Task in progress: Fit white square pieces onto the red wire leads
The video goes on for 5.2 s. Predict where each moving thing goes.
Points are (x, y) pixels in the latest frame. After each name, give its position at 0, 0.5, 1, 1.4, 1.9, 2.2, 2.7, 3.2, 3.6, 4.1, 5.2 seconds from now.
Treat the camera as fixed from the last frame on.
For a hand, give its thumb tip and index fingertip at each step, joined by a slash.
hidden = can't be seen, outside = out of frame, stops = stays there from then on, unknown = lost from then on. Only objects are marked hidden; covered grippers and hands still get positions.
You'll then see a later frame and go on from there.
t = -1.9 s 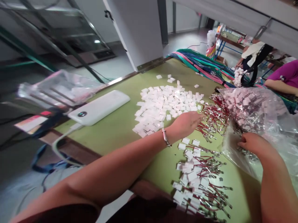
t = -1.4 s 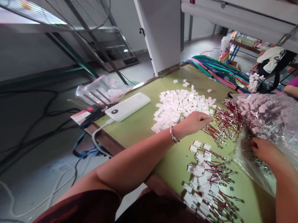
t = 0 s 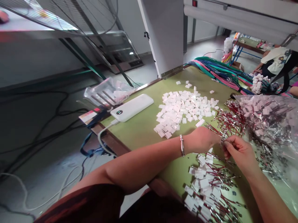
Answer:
white square piece: hidden hidden hidden (201, 121) (213, 128) (213, 131) (213, 139) (209, 157) (209, 157) hidden hidden
red wire lead: hidden hidden (223, 131) (222, 134) (222, 133) (220, 136) (218, 142) (219, 160) hidden hidden hidden
white square piece: hidden hidden hidden hidden hidden hidden hidden hidden hidden (206, 119) (212, 125)
right hand: (224, 142)/(225, 145) (227, 136)/(225, 133) (224, 133)/(219, 132) (223, 137)/(221, 140) (224, 136)/(223, 142) (223, 138)/(222, 144) (218, 142)/(221, 150) (221, 159)/(225, 167) (216, 135)/(216, 137) (222, 134)/(222, 137) (220, 136)/(218, 145)

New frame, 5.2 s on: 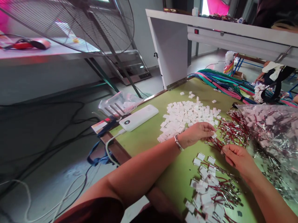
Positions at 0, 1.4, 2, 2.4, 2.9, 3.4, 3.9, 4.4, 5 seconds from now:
white square piece: hidden hidden hidden hidden (213, 135) (215, 139) (216, 145) (208, 159) (212, 159)
red wire lead: hidden hidden hidden (224, 142) (222, 143) (221, 146) (220, 147) (215, 163) hidden
left hand: (215, 134)/(214, 132) (199, 129)/(199, 129) (201, 122)/(197, 126) (204, 131)/(203, 128) (213, 134)/(215, 134) (216, 137)/(217, 139) (220, 146)/(218, 145) (208, 123)/(205, 124) (203, 127)/(205, 127)
right hand: (222, 147)/(221, 156) (223, 149)/(223, 151) (219, 148)/(220, 150) (226, 142)/(226, 145) (225, 145)/(225, 148) (224, 148)/(223, 151) (223, 150)/(222, 153) (215, 163)/(217, 170) (220, 144)/(219, 146)

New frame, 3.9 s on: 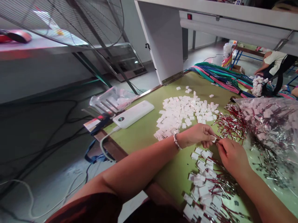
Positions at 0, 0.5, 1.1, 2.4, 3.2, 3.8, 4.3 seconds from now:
white square piece: (214, 139) (206, 153) (209, 153) (209, 153) hidden hidden hidden
red wire lead: (218, 141) (213, 157) hidden hidden hidden hidden hidden
white square piece: hidden hidden (200, 119) (212, 131) (214, 144) stops
left hand: (217, 140)/(215, 139) (206, 117)/(202, 118) (200, 122)/(203, 122) (214, 128)/(212, 130) (216, 143)/(215, 145) (217, 143)/(216, 143) (216, 140)/(214, 141)
right hand: (220, 144)/(219, 148) (212, 157)/(214, 164) (217, 139)/(217, 140) (219, 139)/(219, 141) (219, 147)/(220, 152) (220, 146)/(220, 151) (218, 147)/(218, 153)

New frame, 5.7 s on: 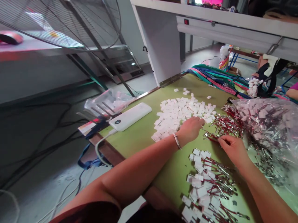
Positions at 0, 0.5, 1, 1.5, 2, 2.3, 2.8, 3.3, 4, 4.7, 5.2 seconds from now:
white square piece: hidden (209, 131) (211, 133) (211, 138) (213, 137) (204, 162) hidden hidden hidden hidden hidden
red wire lead: (216, 138) (216, 138) (216, 140) (216, 143) (218, 140) (211, 164) hidden hidden hidden hidden hidden
white square piece: hidden hidden hidden hidden hidden hidden hidden (198, 123) (210, 131) (215, 139) (209, 153)
red wire lead: hidden hidden hidden hidden hidden hidden (213, 139) (215, 138) (214, 140) (219, 141) hidden
left hand: (200, 125)/(202, 126) (211, 130)/(212, 130) (211, 135)/(216, 134) (212, 140)/(217, 140) (216, 139)/(218, 139) (193, 116)/(188, 121) (192, 129)/(193, 126) (200, 126)/(200, 125) (212, 130)/(212, 130) (216, 139)/(216, 139) (186, 123)/(185, 123)
right hand: (219, 140)/(218, 144) (218, 140)/(218, 146) (216, 142)/(218, 150) (216, 145)/(219, 153) (216, 142)/(219, 150) (211, 167)/(219, 176) (215, 142)/(216, 144) (217, 141)/(218, 144) (214, 144)/(215, 152) (214, 142)/(219, 153) (217, 146)/(215, 149)

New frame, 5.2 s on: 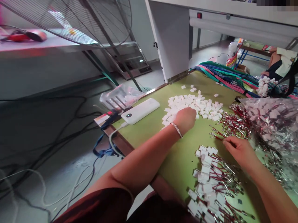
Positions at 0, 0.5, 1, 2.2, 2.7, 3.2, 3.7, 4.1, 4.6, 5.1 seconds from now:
white square piece: hidden (205, 125) (216, 130) (213, 145) (214, 150) (214, 150) hidden hidden hidden hidden
red wire lead: (221, 139) (223, 135) (223, 135) (220, 148) hidden hidden hidden hidden hidden hidden
white square piece: hidden hidden hidden hidden hidden (211, 123) (215, 132) (216, 133) (220, 138) (218, 142)
red wire lead: hidden hidden hidden hidden (218, 136) (222, 135) (222, 137) (222, 138) stops
left hand: (193, 120)/(191, 120) (202, 127)/(205, 124) (216, 132)/(218, 131) unknown
right hand: (223, 144)/(221, 147) (226, 137)/(224, 139) (226, 138)/(226, 144) (219, 148)/(222, 157) (221, 140)/(222, 142) (227, 139)/(225, 140) (225, 141)/(223, 143) (227, 141)/(227, 145) (227, 141)/(228, 147) (225, 146)/(224, 150)

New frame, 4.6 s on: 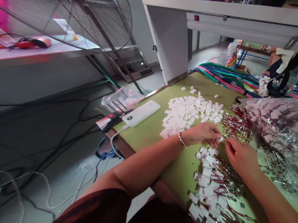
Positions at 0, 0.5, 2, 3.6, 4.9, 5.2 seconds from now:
white square piece: hidden hidden (216, 131) (215, 151) stops
red wire lead: hidden hidden (225, 136) (225, 158) hidden hidden
left hand: (223, 139)/(219, 137) (224, 145)/(220, 143) (217, 129)/(219, 130) (174, 142)/(174, 116) (209, 124)/(213, 125) (214, 125)/(218, 121)
right hand: (227, 142)/(229, 148) (226, 148)/(225, 152) (228, 139)/(228, 143) (227, 151)/(227, 157) (225, 136)/(225, 139) (228, 138)/(228, 142)

